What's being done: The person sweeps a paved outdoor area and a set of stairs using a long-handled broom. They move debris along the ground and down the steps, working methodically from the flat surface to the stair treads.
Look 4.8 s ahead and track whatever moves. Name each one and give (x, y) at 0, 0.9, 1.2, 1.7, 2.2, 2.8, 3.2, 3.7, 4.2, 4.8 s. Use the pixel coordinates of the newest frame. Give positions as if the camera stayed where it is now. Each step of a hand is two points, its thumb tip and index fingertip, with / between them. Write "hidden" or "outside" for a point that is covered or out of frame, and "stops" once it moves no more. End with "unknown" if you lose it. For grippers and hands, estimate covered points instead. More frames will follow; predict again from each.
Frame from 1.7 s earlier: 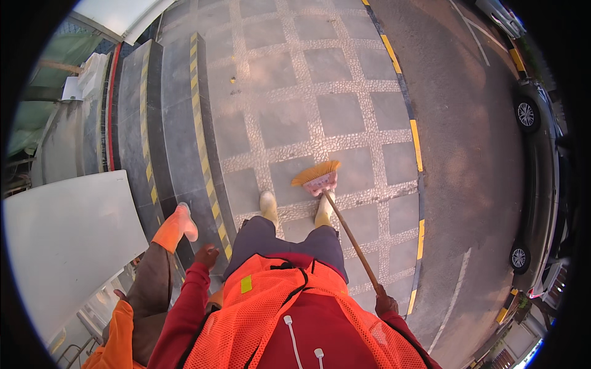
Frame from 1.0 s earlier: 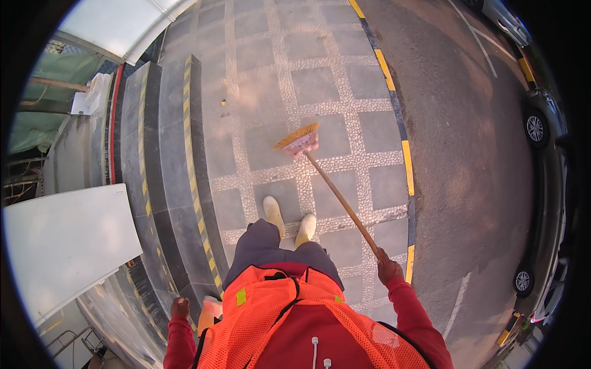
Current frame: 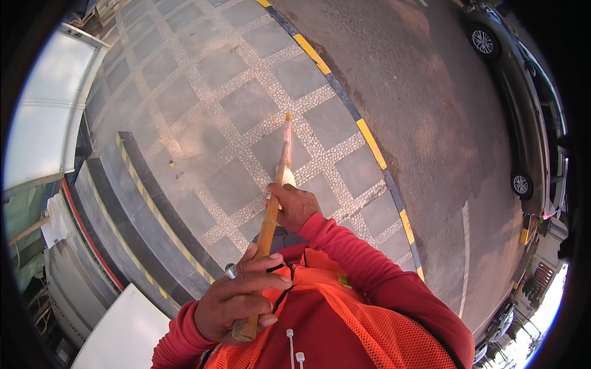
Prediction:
long wooden-handled broom with pink head and orange bristles: (280, 175) (229, 96) (229, 109) (200, 60) (191, 38) (213, 20) (142, 23) (174, 11) outside (105, 30)
left hand: (279, 316)/(263, 307) (167, 171)/(160, 174) (186, 107)/(184, 108) (139, 102)/(137, 106) (160, 36)/(154, 39) (186, 6)/(184, 7) (119, 18)/(114, 25) outside/(147, 1) outside (103, 3)/(100, 8)
right hand: (272, 203)/(273, 191) (230, 142)/(235, 139) (250, 123)/(254, 120) (216, 95)/(222, 91) (196, 71)/(198, 69) (231, 37)/(233, 35) (157, 50)/(159, 48) (193, 29)/(195, 27) outside (122, 46)/(122, 45)

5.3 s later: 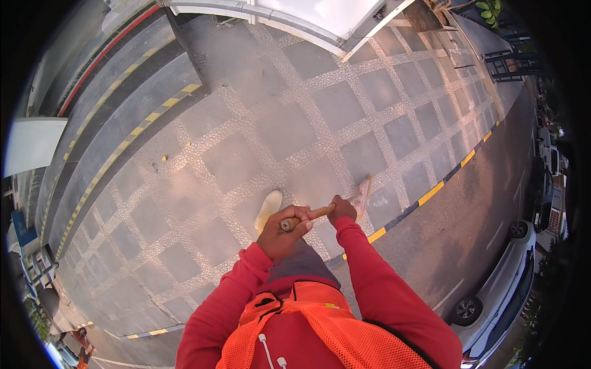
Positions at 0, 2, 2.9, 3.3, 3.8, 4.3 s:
long wooden-handled broom with pink head and orange bristles: (326, 210) (311, 86) (276, 174) (269, 134) (253, 108) (191, 255)
left hand: (314, 224)/(311, 223) (373, 99)/(364, 98) (341, 154)/(341, 169) (375, 63)/(371, 89) (309, 63)/(307, 83) (213, 220)/(212, 236)
right hand: (331, 207)/(334, 204) (296, 105)/(297, 104) (285, 178)/(282, 175) (281, 148)/(279, 145) (265, 124)/(263, 119) (223, 241)/(215, 237)

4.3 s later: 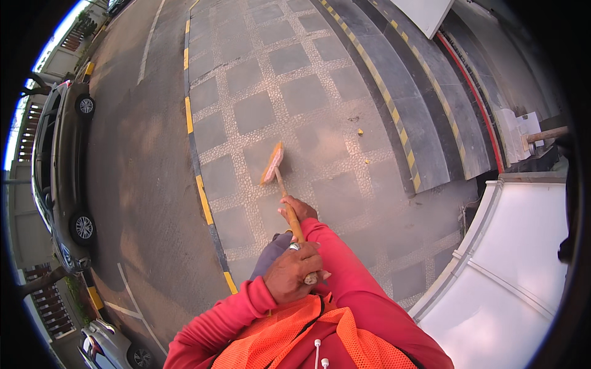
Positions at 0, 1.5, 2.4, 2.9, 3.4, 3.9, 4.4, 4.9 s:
long wooden-handled broom with pink head and orange bristles: (284, 196) (347, 166) (345, 98) (370, 81) (362, 54) (378, 60) (392, 91) (376, 84)
left hand: (328, 277)/(317, 275) (373, 217)/(365, 210) (342, 131)/(325, 120) (365, 92)/(366, 83) (358, 69)/(371, 62) (384, 51)/(378, 42) (384, 76)/(363, 66) (380, 87)/(366, 83)
right hand: (283, 210)/(288, 202) (331, 175)/(336, 171) (333, 132)/(338, 132) (353, 100)/(360, 98) (344, 73)/(349, 75) (355, 88)/(361, 91) (368, 121)/(372, 123) (358, 110)/(360, 107)

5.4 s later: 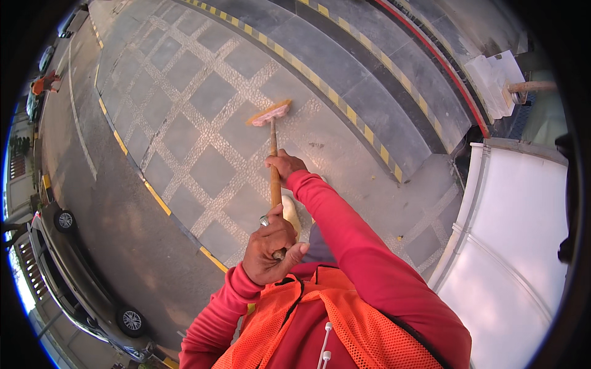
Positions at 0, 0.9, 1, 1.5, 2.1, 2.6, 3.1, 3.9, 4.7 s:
long wooden-handled broom with pink head and orange bristles: (274, 154) (329, 193) (309, 183) (327, 203) (371, 209) (333, 194) (232, 135) (314, 243) (351, 247)
left hand: (311, 253)/(289, 258) (299, 315)/(277, 313) (297, 326)/(272, 324) (313, 301)/(294, 301) (339, 287)/(325, 285) (220, 209)/(230, 192) (131, 129)/(132, 119) (229, 175)/(243, 159) (269, 143)/(281, 136)
right hand: (276, 176)/(274, 169) (308, 207)/(309, 204) (292, 200)/(293, 197) (317, 203)/(320, 201) (341, 204)/(342, 203) (303, 186)/(309, 187) (226, 186)/(236, 184) (243, 265)/(248, 262) (290, 265)/(289, 267)

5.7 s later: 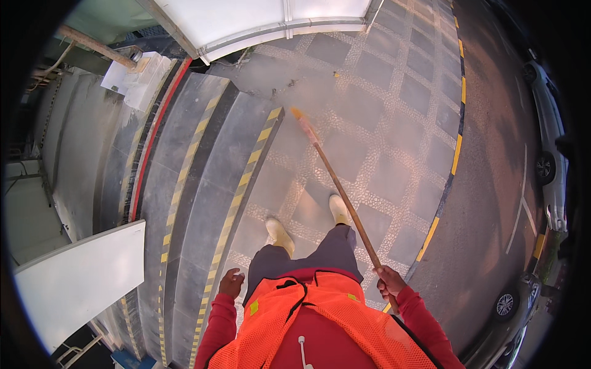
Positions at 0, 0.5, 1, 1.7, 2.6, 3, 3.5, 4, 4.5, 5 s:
long wooden-handled broom with pink head and orange bristles: (341, 189) (302, 180) (348, 202) (375, 126) (414, 87) (395, 71) (388, 45) (394, 46) (395, 39) (394, 46)
left hand: (243, 275)/(238, 271) (273, 235)/(271, 225) (211, 279)/(203, 275) (262, 227)/(253, 226) (333, 210)/(320, 215) (373, 142)/(357, 141) unknown
right hand: (377, 266)/(373, 271) (310, 235)/(303, 235) (371, 275)/(377, 266) (431, 180)/(431, 168) (470, 116)/(466, 111) (440, 95)/(439, 93) (433, 77)/(429, 71) (393, 63)/(395, 63) (387, 54)/(390, 61) (381, 63)/(389, 65)

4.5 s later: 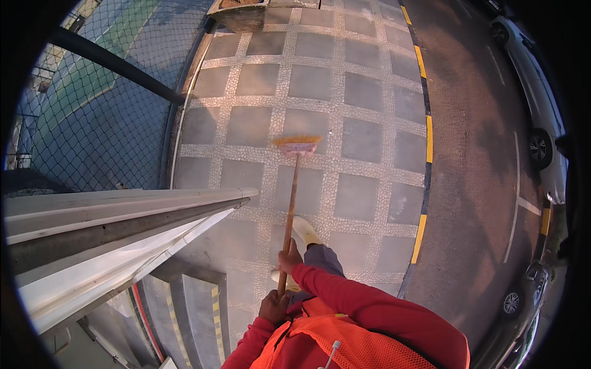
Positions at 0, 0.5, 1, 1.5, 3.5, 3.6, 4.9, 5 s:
long wooden-handled broom with pink head and orange bristles: (292, 205) (298, 201) (217, 288) (242, 285) (188, 299) stops
left hand: (288, 298)/(281, 298) (283, 279)/(278, 283) (241, 349)/(240, 352) (242, 341)/(243, 339) (220, 345)/(216, 340) (218, 341)/(215, 336) (209, 353)/(203, 346) (208, 350)/(203, 344)
right hand: (279, 253)/(292, 239) (283, 241)/(298, 228) (226, 318)/(232, 298) (252, 278)/(259, 270) (207, 294)/(197, 280) (206, 291)/(198, 277) (208, 294)/(211, 289) (211, 294)/(214, 290)

